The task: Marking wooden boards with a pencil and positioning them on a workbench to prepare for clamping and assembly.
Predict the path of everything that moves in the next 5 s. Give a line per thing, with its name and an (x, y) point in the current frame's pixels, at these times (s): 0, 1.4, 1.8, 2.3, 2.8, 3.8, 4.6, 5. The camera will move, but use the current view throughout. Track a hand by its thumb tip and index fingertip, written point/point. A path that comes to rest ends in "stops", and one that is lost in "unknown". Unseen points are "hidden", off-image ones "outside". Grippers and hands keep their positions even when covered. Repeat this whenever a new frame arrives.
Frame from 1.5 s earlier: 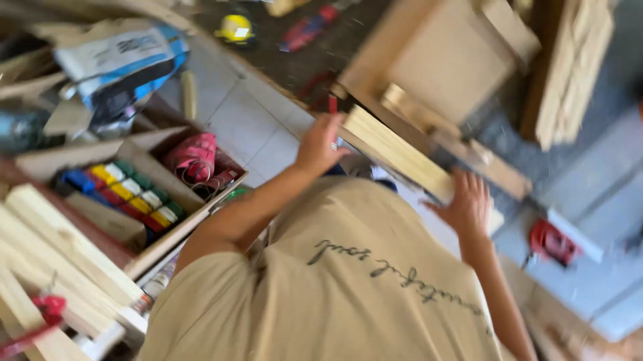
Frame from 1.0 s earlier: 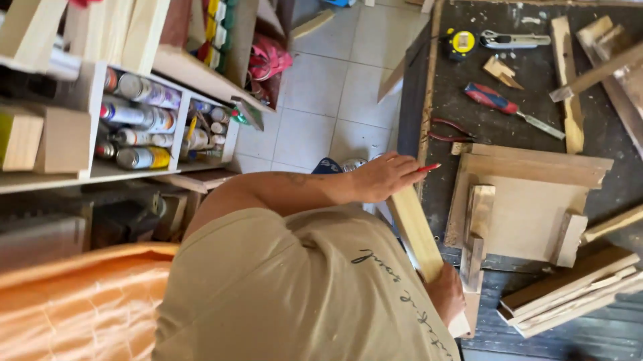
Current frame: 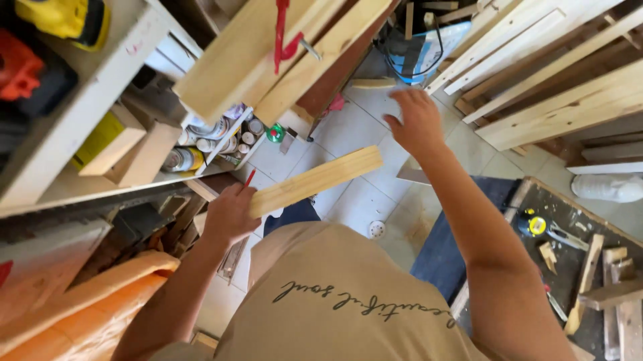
pale wooden board: (301, 187) (335, 52) (341, 51) (361, 97) stops
pale wooden board: (323, 58) (511, 140) (474, 164) (490, 266) outside outside outside outside
red pencil: (248, 180) (277, 82) (276, 87) (397, 182) outside (502, 359) (491, 338) (493, 333)
left hand: (259, 220)/(254, 192) (303, 117)/(284, 93) (293, 132)/(291, 88) (395, 205)/(409, 192) outside (480, 358)/outside (474, 325)/(488, 344) (471, 317)/(489, 339)
right hand: (388, 117)/(390, 95) (514, 169)/(536, 156) (474, 201)/(460, 209) (454, 300)/(453, 281) outside outside outside outside

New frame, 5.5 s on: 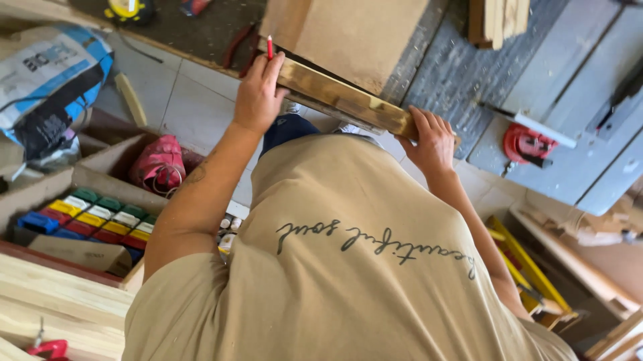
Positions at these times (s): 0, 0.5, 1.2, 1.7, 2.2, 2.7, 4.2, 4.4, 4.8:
red pencil: (269, 49) (262, 64) (265, 65) (262, 71) (258, 72) (260, 64) (309, 54) stops
left hand: (285, 92)/(282, 53) (293, 89)/(279, 72) (286, 84)/(278, 81) (300, 94)/(280, 80) (290, 84)/(280, 87) (288, 83)/(276, 94) (294, 67)/(298, 69) (291, 69)/(299, 69) (289, 69)/(300, 68)
right hand: (397, 135)/(411, 108) (395, 132)/(407, 110) (394, 131)/(406, 111) (399, 130)/(404, 113) (394, 131)/(404, 111) (391, 130)/(402, 109) (388, 126)/(402, 110) (389, 126)/(402, 110) (366, 126)/(374, 108)

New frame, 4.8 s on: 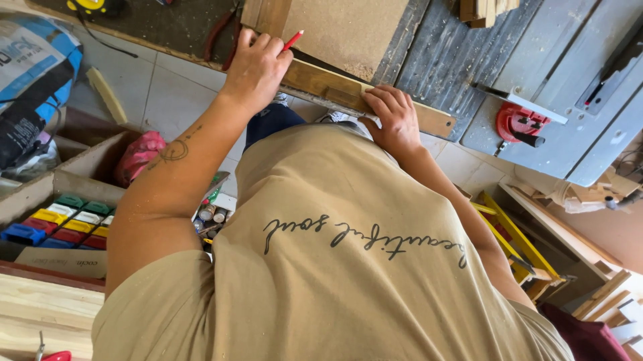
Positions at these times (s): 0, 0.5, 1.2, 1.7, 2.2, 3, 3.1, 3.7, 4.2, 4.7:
pale wooden board: (344, 76) (315, 77) (331, 74) (388, 83) (402, 85) (400, 84) (400, 85) (399, 85) (399, 84) (392, 83)
red pencil: (291, 42) (241, 63) (226, 56) (362, 68) (373, 75) (375, 78) (372, 78) (367, 83) (364, 83) (366, 71)
brown wooden template jig: (348, 92) (340, 93) (346, 92) (368, 100) (373, 102) (368, 101) stops
left hand: (273, 57)/(285, 56) (274, 74)/(265, 71) (279, 87)/(237, 44) (377, 77)/(372, 69) (373, 89)/(363, 86) (382, 88)/(373, 89) (379, 88)/(367, 89) (381, 91)/(371, 91) (380, 91)/(371, 92) (380, 77)/(369, 79)

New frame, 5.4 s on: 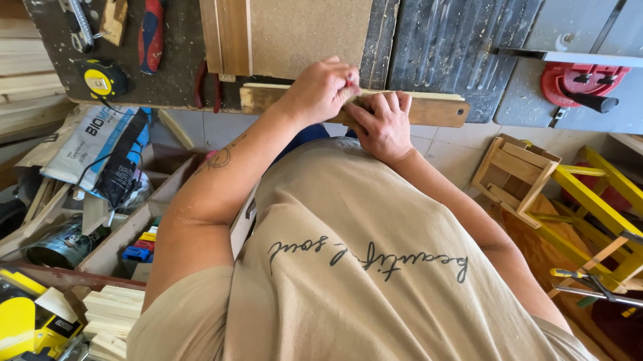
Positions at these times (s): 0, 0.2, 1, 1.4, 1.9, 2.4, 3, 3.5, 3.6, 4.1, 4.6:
pale wooden board: (364, 92) (358, 92) (353, 109) (353, 109) (354, 107) (355, 105) (353, 105) (311, 154) (294, 163) (213, 235) (149, 331)
red pencil: (349, 80) (347, 74) (311, 66) (317, 109) (319, 104) (322, 103) (318, 105) (280, 109) (261, 117) (223, 249) (199, 339)
brown wooden template jig: (354, 106) (354, 106) (360, 86) (376, 36) (368, 33) stops
left hand: (361, 90)/(350, 92) (359, 78)/(345, 80) (326, 59)/(329, 61) (325, 107)/(326, 108) (326, 100)/(328, 101) (334, 102)/(334, 102) (328, 104)/(329, 102) (294, 153)/(286, 124) (275, 153)/(268, 131) (261, 242)/(236, 244) (208, 317)/(197, 333)
right hand: (350, 114)/(349, 108) (349, 113)/(346, 107) (381, 92)/(383, 77) (388, 56)/(413, 11) (370, 123)/(378, 91) (369, 121)/(378, 88) (372, 118)/(379, 87) (363, 140)/(360, 118) (346, 138)/(336, 119) (259, 188)/(242, 185) (212, 275)/(203, 279)

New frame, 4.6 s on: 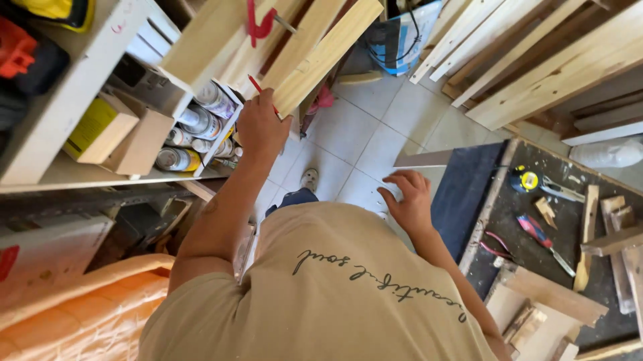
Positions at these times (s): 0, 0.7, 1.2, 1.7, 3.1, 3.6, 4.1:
pale wooden board: (327, 57) (319, 24) (320, 36) stops
red pencil: (258, 88) (256, 69) (212, 117) (149, 108) (241, 35) (373, 56) (525, 216)
glued pair of pine boards: (216, 35) (216, 35) (216, 35) outside outside (514, 155) (565, 354)
red C-clamp: (251, 20) (251, 20) (251, 20) (248, 10) (393, 22) (447, 163) (501, 327)
left hand: (289, 121)/(271, 94) (294, 97)/(270, 74) (245, 103)/(222, 101) (181, 90)/(163, 97) (287, 50)/(270, 37) (384, 103)/(385, 70) (516, 237)/(529, 221)
right hand: (379, 188)/(385, 183) (318, 72)/(321, 61) outside/(281, 2) outside (471, 7)/outside (528, 194)/(509, 164) outside/(534, 347)

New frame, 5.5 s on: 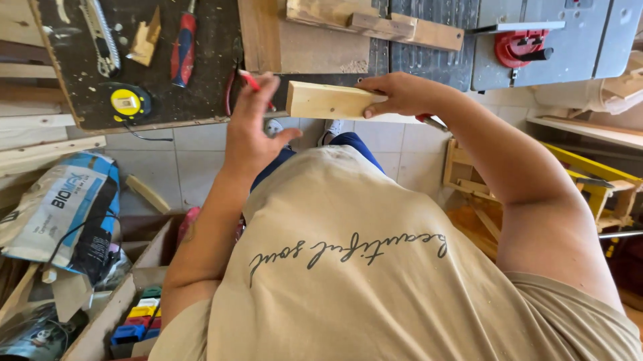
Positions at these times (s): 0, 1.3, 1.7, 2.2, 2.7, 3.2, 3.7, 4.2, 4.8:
red pencil: (254, 86) (314, 69) (311, 68) (194, 37) (193, 51) (219, 68) stops
glued pair of pine boards: (362, 103) (392, 94) (401, 86) (379, 69) (374, 68) (375, 97) (385, 91) (376, 61) (380, 78)
red C-clamp: (427, 119) (422, 83) (423, 70) (427, 48) (426, 47) (393, 66) (404, 70) (417, 23) (412, 32)
left hand: (307, 131)/(276, 80) (329, 111)/(322, 81) (328, 111)/(320, 81) (223, 51)/(217, 53) (215, 82)/(204, 65) (382, 49)/(365, 14) (404, 68)/(375, 68) (404, 14)/(427, 9) outside
right hand: (363, 115)/(353, 93) (435, 43)/(443, 23) (432, 103)/(436, 69) (430, 103)/(432, 89) (426, 112)/(425, 90) (414, 114)/(421, 88) (411, 114)/(424, 87) (410, 95)/(425, 69) (428, 104)/(422, 77)

